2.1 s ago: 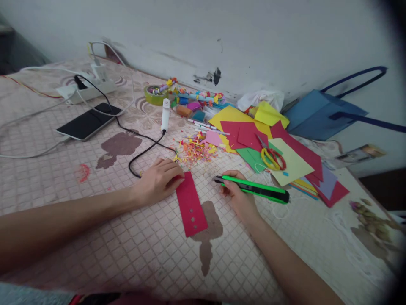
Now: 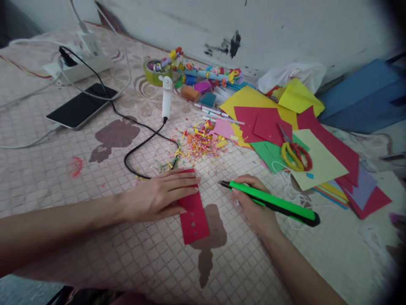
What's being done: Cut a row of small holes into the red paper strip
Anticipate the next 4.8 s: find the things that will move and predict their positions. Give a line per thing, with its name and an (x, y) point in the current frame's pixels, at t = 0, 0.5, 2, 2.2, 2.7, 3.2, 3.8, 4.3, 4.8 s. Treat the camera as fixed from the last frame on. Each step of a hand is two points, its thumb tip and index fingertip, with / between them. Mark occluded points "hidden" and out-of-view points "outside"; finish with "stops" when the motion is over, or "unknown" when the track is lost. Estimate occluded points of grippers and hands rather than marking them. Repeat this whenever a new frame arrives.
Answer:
red paper strip with holes: (192, 207) (192, 206) (191, 210) (182, 223) (179, 235) (195, 227) stops
green utility knife: (271, 202) (270, 200) (269, 201) (271, 205) (251, 211) (265, 198) (266, 193) stops
left hand: (187, 209)/(199, 191) (184, 223)/(207, 208) (178, 266)/(201, 266) (169, 290)/(191, 276) (156, 296)/(171, 277) (177, 253)/(190, 248) (146, 169)/(152, 178) (178, 157)/(184, 157) (184, 223)/(190, 220)
right hand: (232, 190)/(234, 184) (234, 187)/(236, 180) (240, 189)/(239, 183) (248, 186)/(243, 180) (244, 194)/(235, 190) (244, 182)/(237, 179) (239, 179)/(234, 176) (242, 178)/(237, 175) (238, 180)/(232, 177)

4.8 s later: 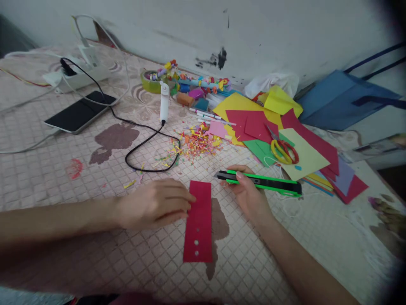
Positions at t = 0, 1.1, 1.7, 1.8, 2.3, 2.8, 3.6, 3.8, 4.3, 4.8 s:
red paper strip with holes: (199, 220) (198, 218) (195, 208) (193, 208) (195, 205) (194, 205) (195, 215) stops
green utility knife: (260, 182) (268, 184) (264, 189) (262, 195) (252, 205) (255, 194) (264, 196) (254, 215) (251, 215) (250, 210)
left hand: (188, 214)/(194, 213) (189, 211)/(201, 198) (193, 263)/(203, 261) (190, 271)/(201, 266) (185, 284)/(205, 250) (182, 271)/(199, 249) (172, 260)/(188, 241) (170, 288)/(185, 270) (173, 268)/(191, 265) (173, 260)/(191, 258)
right hand: (235, 172)/(230, 171) (246, 173)/(239, 171) (239, 179)/(234, 177) (238, 186)/(231, 182) (224, 198)/(214, 190) (228, 184)/(221, 177) (229, 187)/(225, 178) (213, 213)/(206, 205) (210, 216)/(202, 208) (210, 215)/(202, 209)

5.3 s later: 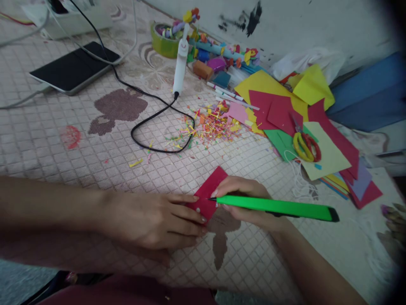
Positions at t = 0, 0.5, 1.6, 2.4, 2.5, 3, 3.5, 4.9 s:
left hand: (179, 246)/(199, 248) (179, 246)/(199, 248) (178, 249)/(201, 252) (196, 196)/(197, 198) (190, 210)/(197, 208) (169, 233)/(205, 223) (174, 247)/(210, 222) (177, 247)/(209, 221)

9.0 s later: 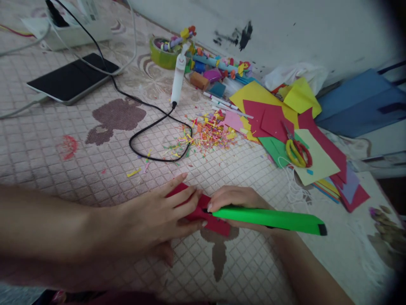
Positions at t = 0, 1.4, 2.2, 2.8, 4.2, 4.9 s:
red paper strip with holes: (199, 208) (199, 210) (197, 207) (193, 213) stops
green utility knife: (267, 219) (266, 214) (267, 215) (270, 219) (263, 203) (266, 210)
left hand: (177, 263)/(206, 222) (171, 211)/(197, 223) (174, 233)/(198, 223) (179, 224)/(202, 223) (174, 229)/(197, 231) (173, 235)/(202, 229)
right hand: (219, 223)/(209, 215) (222, 222)/(208, 215) (220, 222)/(207, 215) (219, 221)/(207, 219) (228, 222)/(208, 212) (224, 223)/(207, 215)

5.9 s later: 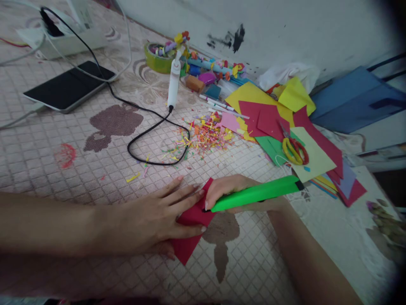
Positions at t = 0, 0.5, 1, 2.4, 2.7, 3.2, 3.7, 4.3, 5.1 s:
green utility knife: (255, 195) (264, 197) (256, 197) (256, 196) (256, 196) (260, 200) (260, 200) (262, 205) (263, 207)
left hand: (182, 253)/(206, 230) (178, 243)/(202, 231) (169, 235)/(199, 229) (171, 234)/(200, 229) (170, 234)/(200, 230) (176, 235)/(204, 230) (174, 236)/(205, 231) (176, 239)/(204, 226) (179, 243)/(205, 228)
right hand: (230, 219)/(206, 212) (226, 218)/(214, 206) (222, 218)/(208, 210) stops

